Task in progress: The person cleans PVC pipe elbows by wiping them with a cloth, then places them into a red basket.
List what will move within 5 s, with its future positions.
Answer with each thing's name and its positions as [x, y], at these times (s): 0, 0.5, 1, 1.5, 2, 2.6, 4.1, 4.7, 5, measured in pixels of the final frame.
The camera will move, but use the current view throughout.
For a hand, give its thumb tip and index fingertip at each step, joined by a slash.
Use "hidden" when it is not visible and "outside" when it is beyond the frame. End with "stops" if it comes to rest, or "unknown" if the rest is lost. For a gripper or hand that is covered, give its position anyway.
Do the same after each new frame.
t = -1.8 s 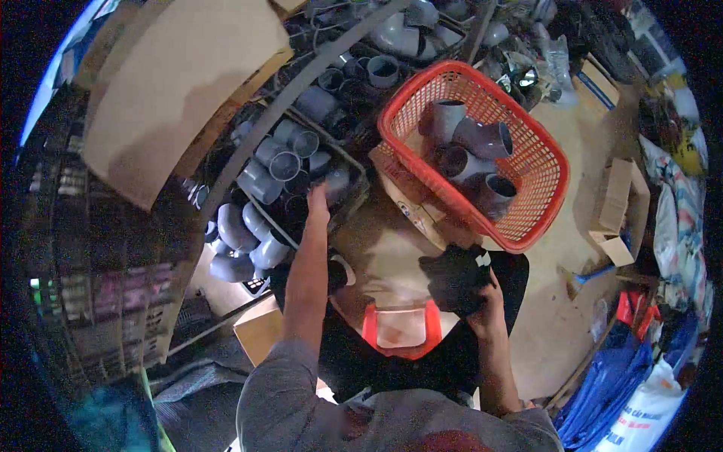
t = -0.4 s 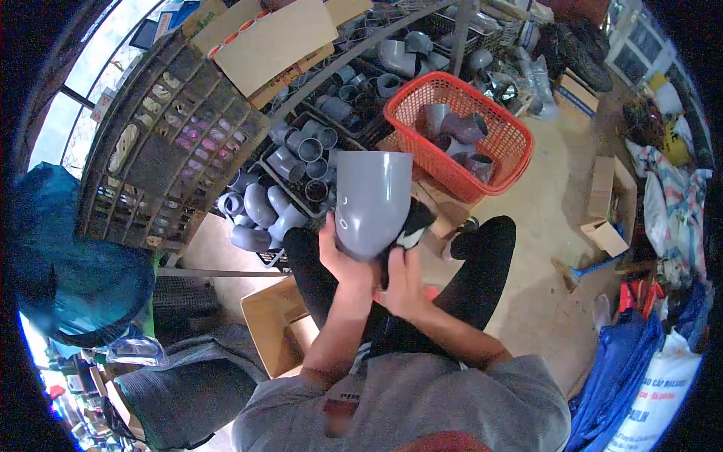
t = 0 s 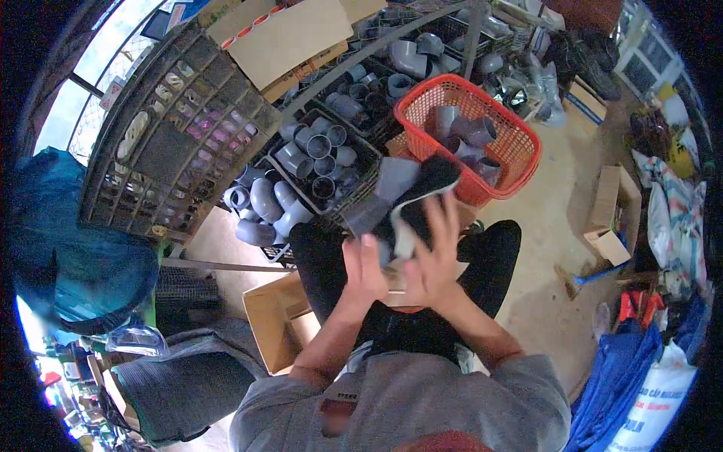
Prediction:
black and white cloth: [420, 203] [401, 244] [427, 228] [364, 249] [419, 222] [413, 236] [494, 174] [386, 227] [430, 217]
gray PVC pipe elbow: [378, 201] [427, 289] [404, 254] [358, 215] [387, 230] [370, 220] [501, 151] stops
left hand: [382, 237]/[386, 223] [445, 287]/[426, 286] [366, 183]/[375, 198] [352, 228]/[352, 215] [368, 232]/[361, 206] [338, 218]/[340, 195] [386, 245]/[383, 232] [387, 225]/[380, 220] [416, 212]/[411, 183]
right hand: [410, 257]/[409, 217] [425, 249]/[419, 224] [400, 250]/[419, 216] [365, 285]/[365, 251] [430, 210]/[414, 205] [421, 228]/[412, 218] [507, 158]/[495, 156] [432, 213]/[429, 207] [448, 210]/[429, 206]

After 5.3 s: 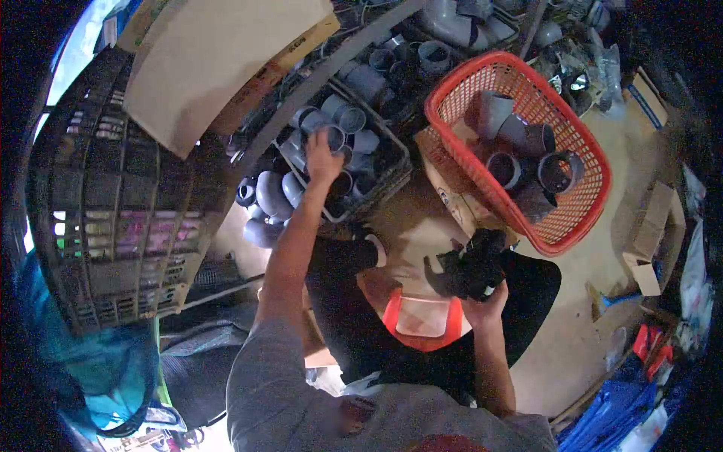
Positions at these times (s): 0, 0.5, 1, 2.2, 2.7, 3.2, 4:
black and white cloth: [470, 269] [457, 268] [447, 270] [403, 359] [411, 379] [427, 385] [447, 269]
gray PVC pipe elbow: [327, 136] [322, 141] [407, 248] [430, 284] [414, 286] [403, 302] [408, 296]
left hand: [338, 151]/[326, 127] [316, 153]/[311, 140] [404, 282]/[402, 249] [388, 328]/[406, 309] [388, 336]/[394, 317] [393, 348]/[402, 345] [342, 303]/[365, 304]
right hand: [499, 269]/[479, 251] [481, 269]/[460, 257] [435, 288]/[441, 263] [434, 354]/[445, 326] [441, 394]/[468, 342] [451, 395]/[448, 349] [432, 319]/[439, 270]

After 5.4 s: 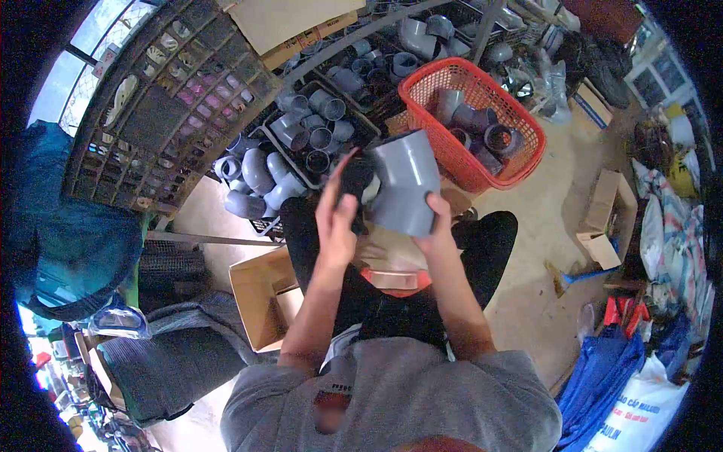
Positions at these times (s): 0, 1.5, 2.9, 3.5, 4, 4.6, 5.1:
black and white cloth: [357, 186] [404, 167] [400, 197] [380, 190] [387, 219] [398, 260] [344, 225]
gray PVC pipe elbow: [403, 183] [428, 199] [426, 217] [433, 182] [396, 179] [411, 185] [426, 182]
left hand: [355, 197]/[347, 162] [408, 198]/[405, 164] [384, 223]/[399, 193] [411, 227]/[416, 213] [426, 239]/[423, 202] [409, 232]/[399, 198] [350, 220]/[347, 210]
right hand: [433, 194]/[411, 171] [457, 191]/[449, 161] [438, 231]/[449, 182] [460, 198]/[444, 178] [425, 214]/[432, 172] [428, 211]/[436, 175] [410, 224]/[447, 154]

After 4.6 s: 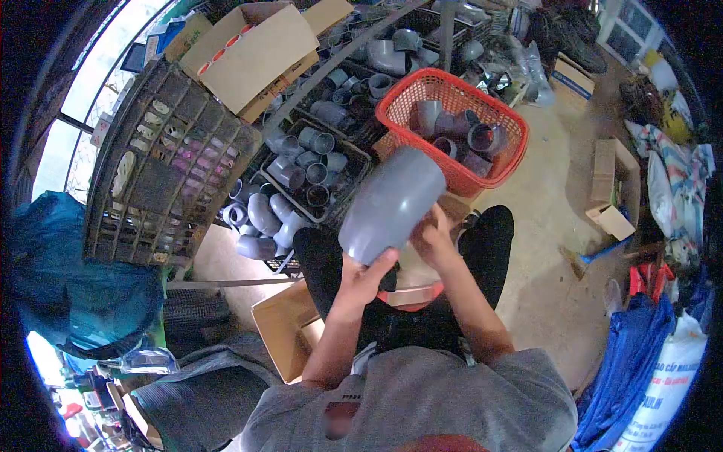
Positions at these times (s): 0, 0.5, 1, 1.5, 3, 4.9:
black and white cloth: [387, 277] [340, 253] [400, 259] [396, 243] [366, 258] [397, 195]
gray PVC pipe elbow: [390, 206] [401, 200] [416, 216] [432, 262] [415, 131] [424, 135]
gray PVC pipe elbow: [286, 173] [286, 173] [286, 173] [286, 173] [286, 173] [384, 227]
left hand: [391, 250]/[379, 220] [344, 247]/[341, 238] [404, 224]/[416, 218] [397, 285]/[400, 271] [362, 249]/[363, 243] [384, 231]/[381, 223]
right hand: [411, 227]/[417, 190] [394, 242]/[416, 169] [419, 228]/[396, 215] [458, 288]/[420, 239] [396, 136]/[397, 125] [417, 192]/[411, 177]

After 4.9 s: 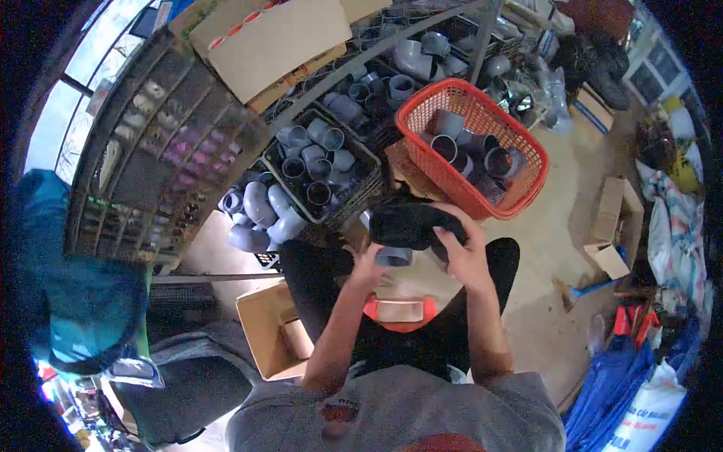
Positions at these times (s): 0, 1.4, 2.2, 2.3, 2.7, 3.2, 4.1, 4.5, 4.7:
black and white cloth: [416, 226] [409, 266] [402, 270] [379, 271] [363, 276] [376, 279] [377, 266] [406, 253] [401, 244]
gray PVC pipe elbow: [387, 243] [370, 243] [351, 244] [354, 239] [343, 239] [345, 242] [358, 273] [356, 246] [365, 262]
left hand: [387, 249]/[386, 238] [375, 281]/[367, 243] [354, 262]/[348, 232] [367, 268]/[357, 235] [332, 263]/[354, 243] [341, 264]/[356, 240] [341, 268]/[352, 231] [325, 236]/[335, 219] [385, 267]/[355, 240]
right hand: [438, 227]/[434, 208] [404, 281]/[410, 248] [391, 293]/[388, 259] [386, 286]/[388, 245] [375, 295]/[365, 261] [369, 293]/[392, 233] [394, 275]/[391, 243] [384, 290]/[389, 279] [384, 259]/[387, 250]

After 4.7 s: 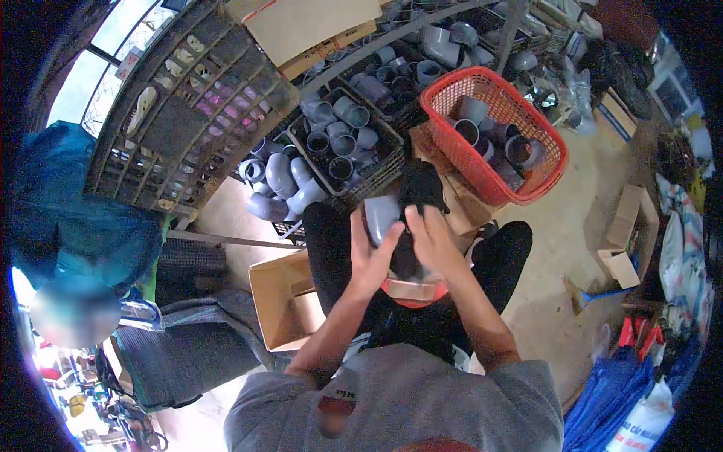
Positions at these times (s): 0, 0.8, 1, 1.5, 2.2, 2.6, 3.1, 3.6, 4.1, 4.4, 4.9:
black and white cloth: [418, 209] [421, 213] [401, 245] [419, 225] [424, 249] [446, 190] [442, 212] [428, 218] [462, 210] [425, 224] [408, 224]
gray PVC pipe elbow: [382, 221] [389, 240] [365, 233] [383, 203] [394, 209] [411, 229] [402, 215] [395, 219] [364, 213] [378, 222] [383, 219]
left hand: [400, 228]/[374, 201] [390, 247]/[362, 199] [355, 228]/[341, 193] [351, 189]/[365, 168] [389, 211]/[376, 171] [399, 221]/[395, 198] [383, 198]/[408, 197] [384, 213]/[384, 197] [357, 210]/[345, 185] [364, 218]/[364, 193] [384, 226]/[363, 189]
right hand: [400, 221]/[404, 216] [419, 227]/[412, 219] [402, 230]/[402, 236] [412, 214]/[403, 207] [399, 228]/[401, 194] [453, 191]/[445, 197] [432, 239]/[431, 214] [416, 249]/[418, 236] [445, 229]/[464, 228] [430, 223]/[442, 219] [421, 203]/[427, 167]

